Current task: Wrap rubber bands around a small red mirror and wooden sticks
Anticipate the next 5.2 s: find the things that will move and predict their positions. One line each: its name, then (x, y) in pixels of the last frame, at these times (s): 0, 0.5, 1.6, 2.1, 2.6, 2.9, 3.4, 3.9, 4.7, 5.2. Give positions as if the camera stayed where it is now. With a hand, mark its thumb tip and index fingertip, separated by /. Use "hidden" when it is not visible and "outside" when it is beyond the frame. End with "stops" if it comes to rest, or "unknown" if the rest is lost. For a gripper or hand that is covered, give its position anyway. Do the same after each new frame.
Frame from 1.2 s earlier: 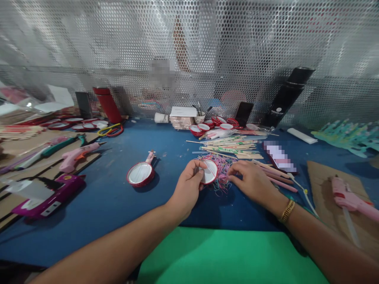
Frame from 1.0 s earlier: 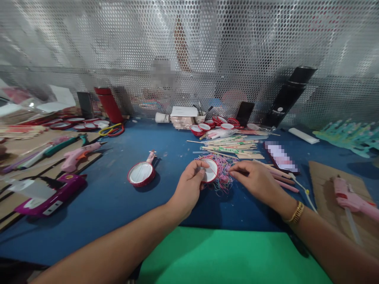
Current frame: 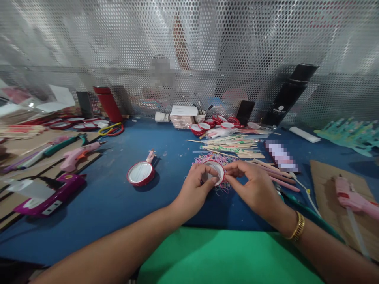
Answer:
small round red mirror: (213, 173) (210, 170) (214, 172) (209, 171) (216, 176) (216, 177) (221, 185) stops
thin pink rubber band: hidden hidden (220, 182) (215, 184) (228, 176) (226, 182) (225, 185) stops
left hand: (218, 178)/(218, 178) (211, 173)/(211, 170) (222, 181)/(218, 186) (211, 175)/(211, 179) (216, 177)/(218, 170) (220, 180)/(215, 164) (224, 184)/(220, 171) (224, 184)/(220, 171) (225, 182)/(220, 171) (222, 180)/(220, 173)
right hand: (228, 176)/(224, 170) (233, 183)/(232, 184) (222, 181)/(222, 183) (232, 199)/(233, 206) (232, 184)/(233, 146) (221, 207)/(223, 160) (219, 208)/(220, 167) (219, 207)/(220, 167) (220, 194)/(219, 168) (224, 186)/(222, 170)

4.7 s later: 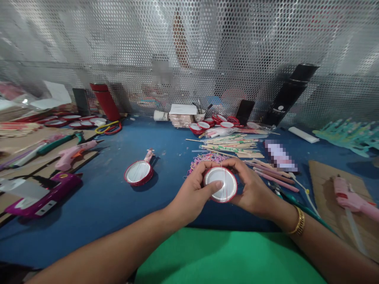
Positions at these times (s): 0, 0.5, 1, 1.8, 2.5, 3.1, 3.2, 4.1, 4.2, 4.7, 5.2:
small round red mirror: (220, 184) (221, 185) (208, 172) (209, 158) (203, 155) (204, 156) (203, 156) (205, 159) stops
left hand: (224, 182)/(220, 171) (222, 180)/(219, 172) (211, 169)/(206, 163) (212, 157)/(209, 148) (202, 153)/(202, 144) (201, 152)/(203, 147) (201, 152)/(202, 146) (200, 152)/(203, 147) stops
right hand: (220, 194)/(219, 168) (224, 187)/(222, 170) (229, 172)/(228, 168) (223, 193)/(217, 187) (220, 192)/(206, 192) (215, 201)/(201, 191) (214, 198)/(202, 190) (227, 177)/(222, 175) (225, 181)/(217, 178) (225, 178)/(214, 173) (229, 171)/(225, 167)

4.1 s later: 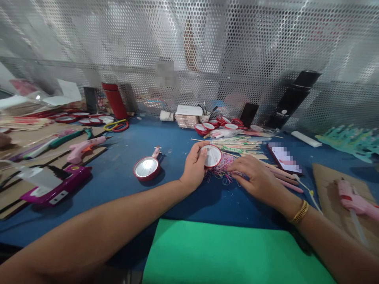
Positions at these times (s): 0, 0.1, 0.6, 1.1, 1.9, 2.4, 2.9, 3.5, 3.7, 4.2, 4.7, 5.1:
small round red mirror: (211, 156) (211, 157) (212, 157) (212, 158) (213, 157) (221, 163) (219, 160) (202, 145) (195, 142) (206, 139) (197, 138) (201, 143)
left hand: (207, 150)/(209, 146) (207, 149)/(209, 145) (207, 149)/(210, 145) (209, 151)/(212, 147) (221, 160)/(214, 146) (230, 174)/(225, 149) (226, 171)/(220, 147) (211, 150)/(198, 138) (204, 141)/(194, 136) (206, 141)/(210, 145) (196, 139)/(203, 144) (201, 145)/(207, 147)
right hand: (233, 175)/(227, 172) (230, 178)/(223, 175) (231, 175)/(220, 170) (234, 168)/(230, 165) (234, 169)/(231, 166) (233, 168)/(230, 163) (235, 164)/(233, 161) (235, 174)/(226, 169) (237, 170)/(229, 167) (234, 176)/(226, 166) (232, 175)/(220, 167) (233, 173)/(222, 166)

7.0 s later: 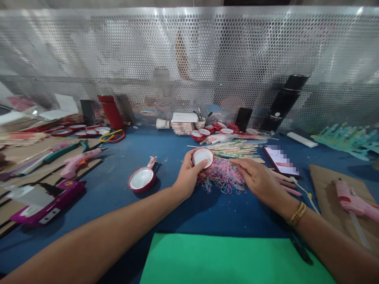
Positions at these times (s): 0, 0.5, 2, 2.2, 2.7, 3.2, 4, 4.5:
small round red mirror: (203, 159) (203, 159) (205, 160) (205, 160) (204, 159) (200, 159) (196, 154) (200, 157)
left hand: (208, 160)/(203, 151) (209, 161)/(203, 151) (207, 158)/(204, 153) (206, 157)/(204, 153) (205, 157)/(204, 153) (195, 153)/(199, 151) (188, 148)/(193, 146) (194, 150)/(198, 150)
right hand: (242, 169)/(228, 160) (238, 168)/(230, 164) (239, 171)/(229, 162) (237, 170)/(229, 164) (238, 170)/(228, 165) (238, 171)/(230, 166) (230, 178)/(226, 176) (229, 186)/(224, 175)

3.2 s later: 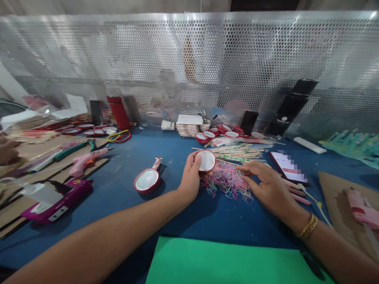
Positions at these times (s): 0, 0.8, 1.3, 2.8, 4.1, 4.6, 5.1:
left hand: (201, 155)/(204, 154) (194, 150)/(199, 148) (200, 152)/(204, 152) (195, 151)/(200, 149) (200, 153)/(204, 153) stops
right hand: (244, 175)/(236, 170) (236, 182)/(231, 180) (235, 190)/(229, 179) (217, 194)/(206, 185) (236, 192)/(236, 195) (226, 191)/(219, 177) (231, 189)/(224, 185)

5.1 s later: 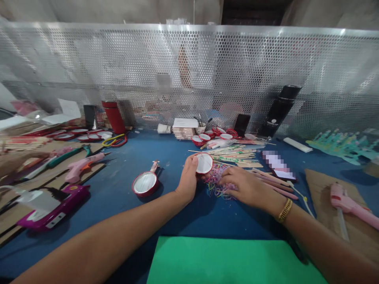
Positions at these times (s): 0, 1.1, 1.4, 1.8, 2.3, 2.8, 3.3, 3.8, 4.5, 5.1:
left hand: (198, 156)/(204, 157) (205, 161)/(206, 157) (214, 166)/(206, 157) (215, 168)/(206, 157) (210, 164)/(206, 156) (210, 168)/(205, 155) (209, 168)/(203, 153) (210, 167)/(203, 153) (211, 168)/(204, 149) (211, 168)/(210, 153)
right hand: (227, 189)/(220, 185) (227, 176)/(230, 179) (235, 172)/(234, 174) (236, 172)/(233, 173) (232, 177)/(231, 180) (230, 171)/(232, 175) (233, 171)/(231, 168) (244, 173)/(243, 176) (236, 175)/(233, 176) (233, 180)/(232, 183)

